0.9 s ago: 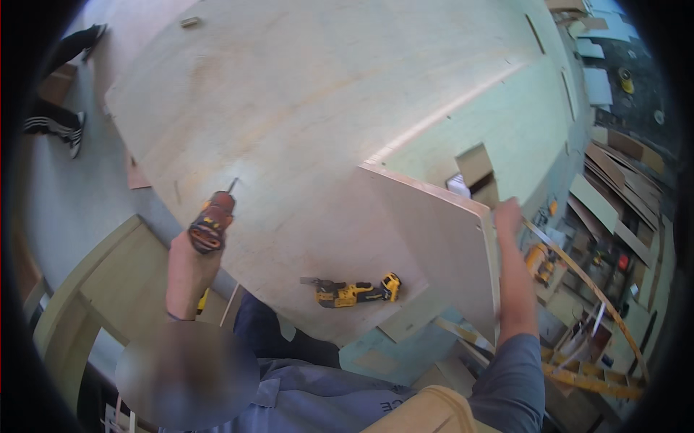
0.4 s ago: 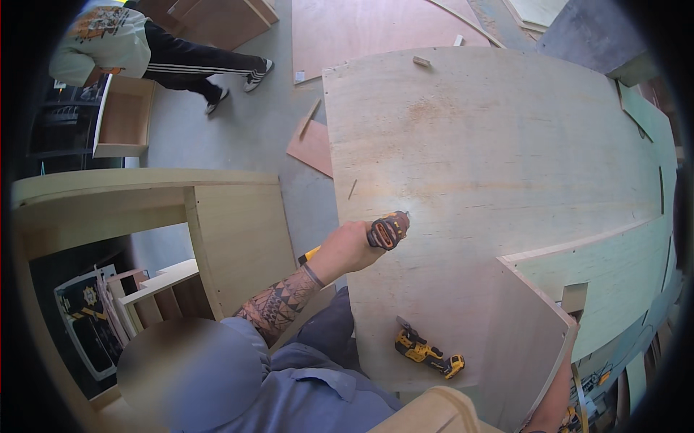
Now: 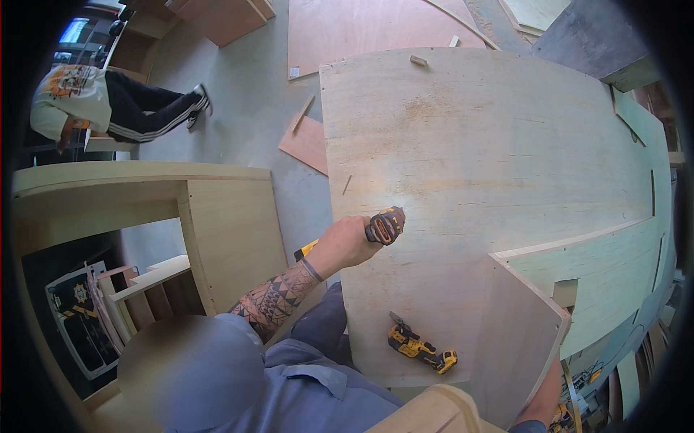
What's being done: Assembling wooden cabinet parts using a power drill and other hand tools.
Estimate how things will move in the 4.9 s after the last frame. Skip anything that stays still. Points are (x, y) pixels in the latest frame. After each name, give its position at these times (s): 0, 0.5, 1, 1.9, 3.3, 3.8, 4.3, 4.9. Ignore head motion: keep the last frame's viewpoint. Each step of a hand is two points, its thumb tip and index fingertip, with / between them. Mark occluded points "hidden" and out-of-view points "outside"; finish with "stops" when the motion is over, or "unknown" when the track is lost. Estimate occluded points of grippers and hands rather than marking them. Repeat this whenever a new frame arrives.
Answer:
yellow and black cordless impact driver: (384, 226) (386, 227) (387, 229) (399, 237) (391, 278) (408, 272) (418, 275) (417, 274)
small dark screw: hidden hidden hidden hidden (470, 270) (474, 258) (482, 260) (481, 260)
left hand: (380, 242)/(370, 238) (381, 240)/(371, 237) (381, 242)/(370, 241) (385, 246)/(375, 242) (399, 293)/(406, 302) (416, 280)/(425, 290) (427, 283)/(434, 292) (428, 283)/(429, 294)

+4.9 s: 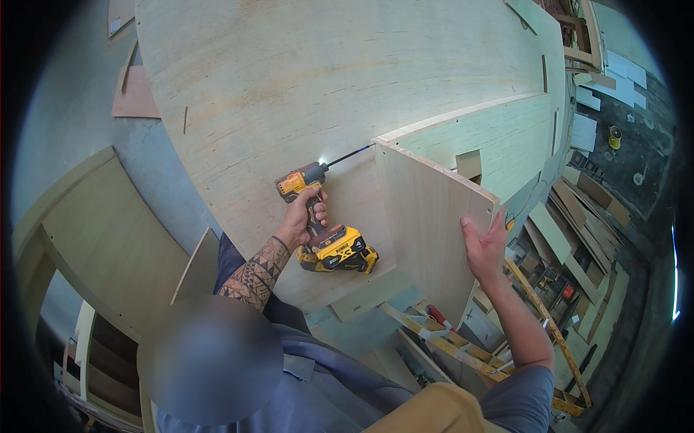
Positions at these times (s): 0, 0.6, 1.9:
yellow and black cordless impact driver: (301, 182) (306, 177) (193, 319)
left hand: (318, 188)/(323, 198) (321, 184)/(327, 194) (212, 319)/(208, 319)
right hand: (468, 220)/(480, 206) (466, 221)/(482, 207) (345, 256)/(370, 246)

